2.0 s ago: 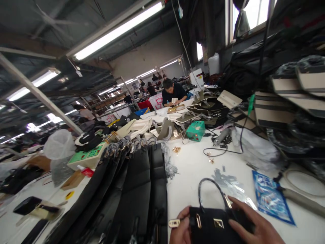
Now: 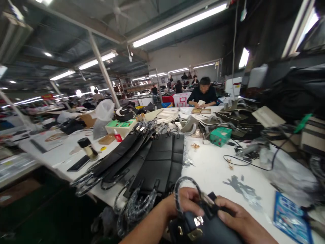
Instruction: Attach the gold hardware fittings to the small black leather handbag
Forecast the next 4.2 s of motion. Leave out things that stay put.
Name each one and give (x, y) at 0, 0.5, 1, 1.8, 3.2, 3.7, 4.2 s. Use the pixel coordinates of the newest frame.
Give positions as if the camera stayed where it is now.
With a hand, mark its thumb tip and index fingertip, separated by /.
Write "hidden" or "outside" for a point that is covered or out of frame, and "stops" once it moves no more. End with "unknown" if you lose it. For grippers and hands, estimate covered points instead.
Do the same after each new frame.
small black leather handbag: (206, 227) (217, 222) outside (216, 206) (221, 193) (234, 221) outside
small gold metal fitting: hidden hidden hidden hidden hidden (219, 152) (220, 191)
left hand: (206, 220)/(211, 205) (218, 199)/(225, 188) (252, 218)/(255, 186) (200, 172)/(208, 180) (214, 188)/(214, 191) (214, 182)/(212, 187) (213, 185)/(213, 190)
right hand: (221, 212)/(219, 216) (230, 194)/(226, 185) (263, 183)/(279, 203) unknown

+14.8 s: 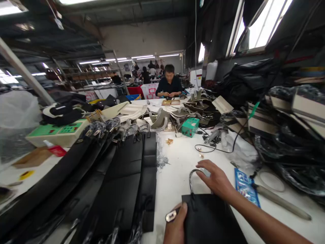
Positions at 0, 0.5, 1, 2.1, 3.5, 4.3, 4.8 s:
small black leather handbag: (209, 220) (206, 211) (203, 202) (207, 239) outside (205, 242) (205, 211)
small gold metal fitting: hidden hidden (173, 142) (193, 203) (191, 205) stops
right hand: (198, 171)/(196, 168) (172, 143)/(170, 139) (175, 143)/(175, 144) (195, 207)/(196, 211) (192, 208)/(195, 214) (191, 206)/(189, 206) unknown

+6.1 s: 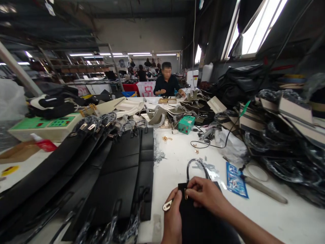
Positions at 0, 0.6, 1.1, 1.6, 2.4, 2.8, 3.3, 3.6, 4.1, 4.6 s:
small black leather handbag: (201, 220) (200, 214) (200, 209) (208, 222) (207, 218) (206, 217) (207, 214) (211, 223) (212, 230) (216, 234)
small gold metal fitting: hidden hidden (186, 138) (198, 153) (226, 187) (220, 196) (221, 190) (222, 194) (225, 204) (228, 205)
right hand: (187, 188)/(188, 189) (169, 139)/(171, 139) (184, 143)/(188, 143) (208, 185)/(209, 186) (227, 190)/(228, 193) (225, 199)/(225, 202) (224, 193)/(226, 198) (225, 195)/(227, 199) (229, 209)/(230, 210) (231, 211)/(233, 215)

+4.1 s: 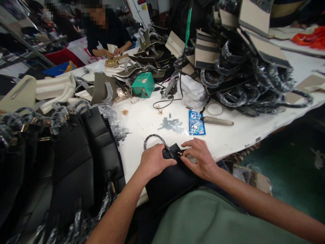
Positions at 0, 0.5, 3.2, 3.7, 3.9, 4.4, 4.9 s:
small black leather handbag: (170, 180) (172, 181) (171, 195) (172, 189) stops
small gold metal fitting: (180, 155) (181, 155) hidden (179, 159) (178, 161) stops
left hand: (174, 161)/(166, 155) (175, 161)/(170, 154) (178, 170)/(177, 167) (174, 164)/(175, 166) (174, 163)/(175, 165) (172, 162)/(175, 158) (173, 163)/(176, 161)

